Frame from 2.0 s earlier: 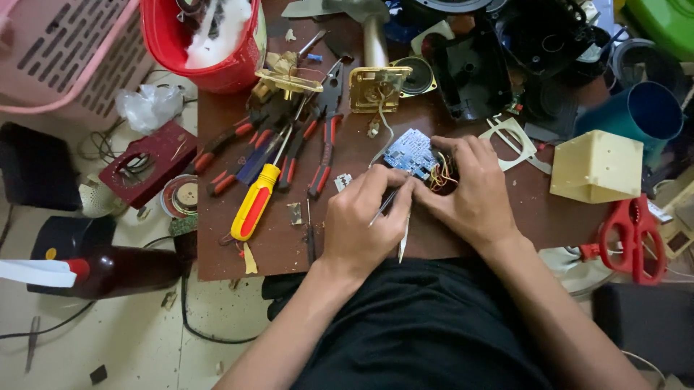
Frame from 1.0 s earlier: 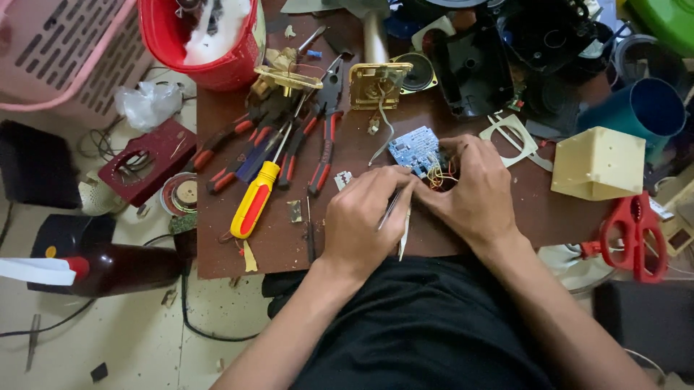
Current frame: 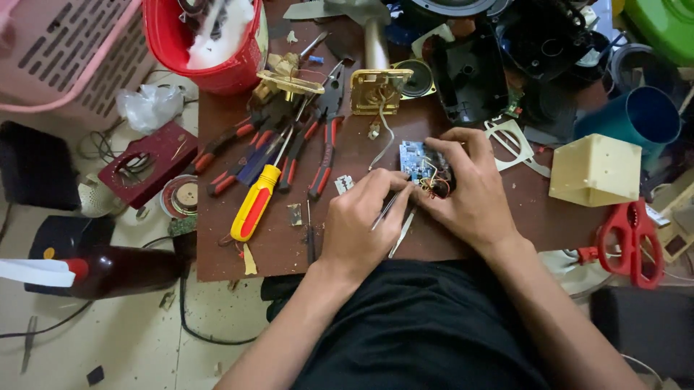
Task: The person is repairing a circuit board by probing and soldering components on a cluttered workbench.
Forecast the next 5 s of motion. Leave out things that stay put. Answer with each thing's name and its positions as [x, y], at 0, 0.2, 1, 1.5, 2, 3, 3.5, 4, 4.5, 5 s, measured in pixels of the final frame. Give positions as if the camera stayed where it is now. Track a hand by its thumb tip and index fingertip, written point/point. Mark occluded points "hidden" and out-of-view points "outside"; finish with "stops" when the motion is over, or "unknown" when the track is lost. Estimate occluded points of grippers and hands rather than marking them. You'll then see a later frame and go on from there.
blue circuit board with wires: [421, 164] [423, 167] [423, 167] [421, 165] [417, 162] [416, 162] [415, 163] [413, 166] [429, 162] [454, 146]
thin flat metal tool: [385, 210] [383, 209] [389, 213] [389, 208] [377, 199] [379, 197] [382, 199] [378, 198] [378, 193] [388, 198]
left hand: [411, 186]/[408, 188] [411, 184]/[406, 186] [409, 183]/[405, 188] [412, 182]/[406, 187] [405, 177]/[399, 182] [404, 173]/[400, 175] [407, 177]/[406, 178] [403, 176]/[404, 180] [403, 167]/[397, 170] [421, 176]/[412, 177]
right hand: [409, 189]/[428, 140] [410, 188]/[427, 145] [412, 187]/[424, 145] [411, 186]/[427, 143] [418, 188]/[418, 157] [420, 193]/[420, 145] [413, 189]/[417, 145] [413, 190]/[418, 151] [429, 172]/[447, 168] [488, 135]/[489, 123]

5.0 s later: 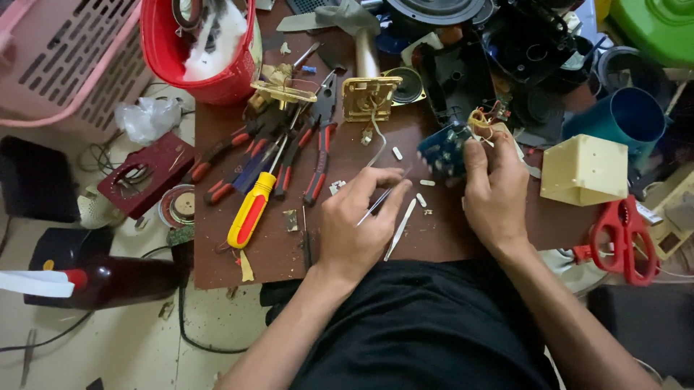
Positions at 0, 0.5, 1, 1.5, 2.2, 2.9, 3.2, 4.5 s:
blue circuit board with wires: [444, 149] [438, 159] [435, 162] [431, 166] [430, 165] [436, 163] stops
thin flat metal tool: [380, 202] [381, 200] [381, 201] [382, 200] [382, 195] [403, 193] [387, 189] [385, 187]
right hand: [475, 138]/[477, 126] [461, 134]/[453, 126] [455, 136]/[448, 136] [447, 140]/[441, 141] [437, 152]/[441, 140] [441, 159]/[452, 145] stops

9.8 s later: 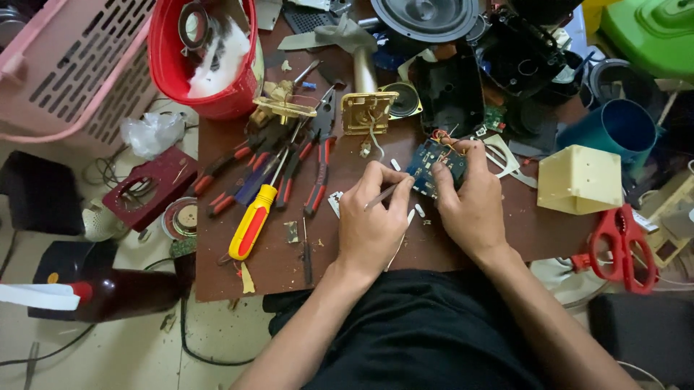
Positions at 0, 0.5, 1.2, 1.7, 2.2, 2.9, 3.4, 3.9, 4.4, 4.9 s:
thin flat metal tool: [385, 194] [384, 192] [391, 194] [388, 194] [391, 196] [387, 194] [389, 195] [385, 191] [398, 203] [398, 203]
left hand: [407, 180]/[402, 183] [405, 178]/[401, 182] [411, 178]/[407, 182] [408, 178]/[405, 180] [409, 180]/[408, 183] [406, 175]/[403, 180] [408, 179]/[406, 184] [407, 178]/[401, 180] [426, 185]/[420, 188] [424, 187]/[418, 190]
right hand: [440, 171]/[452, 153] [440, 170]/[453, 151] [435, 166]/[448, 151] [438, 167]/[451, 151] [438, 166]/[452, 151] [436, 162]/[441, 144] [437, 166]/[439, 149] [443, 158]/[448, 143] [451, 154]/[436, 150] [450, 157]/[438, 156]

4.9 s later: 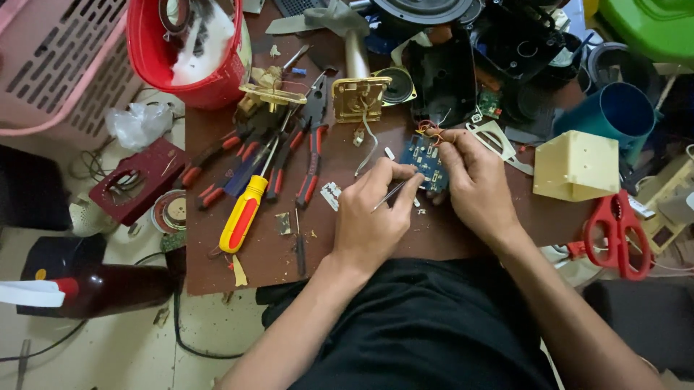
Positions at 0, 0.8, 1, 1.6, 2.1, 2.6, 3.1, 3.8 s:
thin flat metal tool: [391, 193] [389, 193] [391, 192] [388, 193] [389, 192] [388, 193] [368, 184] [388, 188]
left hand: [418, 176]/[412, 179] [417, 175]/[412, 179] [415, 177]/[412, 182] [414, 175]/[409, 179] [413, 175]/[410, 179] [414, 174]/[408, 177] [386, 155]/[380, 163] [409, 169]/[402, 171]
right hand: [444, 145]/[432, 144] [446, 144]/[438, 147] [444, 146]/[434, 144] [445, 148]/[434, 147] [443, 145]/[434, 145] [440, 144]/[431, 145] [437, 156]/[441, 151] [422, 172]/[451, 125]

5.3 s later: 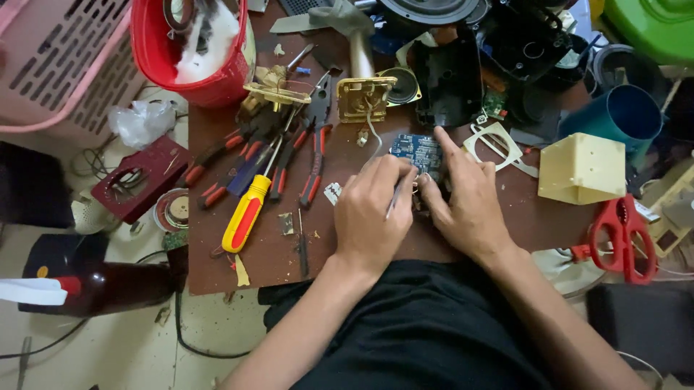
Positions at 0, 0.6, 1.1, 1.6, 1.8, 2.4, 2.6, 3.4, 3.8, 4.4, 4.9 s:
blue circuit board with wires: [418, 155] [417, 154] [455, 140] [443, 147] [427, 158] [447, 140] [453, 155] [436, 171] [437, 179] stops
thin flat metal tool: [396, 195] [402, 201] [355, 168] [383, 159] [375, 159] [366, 148] [370, 149] [370, 162] [372, 164] [384, 175] [382, 169]
left hand: [415, 170]/[411, 174] [417, 175]/[415, 177] [389, 148]/[377, 166] [387, 148]/[380, 157] [390, 148]/[380, 151] [379, 147]/[370, 140] [383, 150]/[375, 144] [375, 156]/[381, 161] [375, 156]/[384, 162] [410, 159]/[397, 165] [404, 152]/[395, 163]
right hand: [424, 182]/[438, 126] [426, 183]/[440, 124] [463, 166]/[487, 114] [462, 158]/[473, 125] [434, 163]/[454, 138] [451, 150]/[462, 149] [489, 135]/[476, 146] [464, 148]/[465, 125] [474, 166]/[505, 111] [427, 165]/[427, 154] [431, 162]/[445, 143]

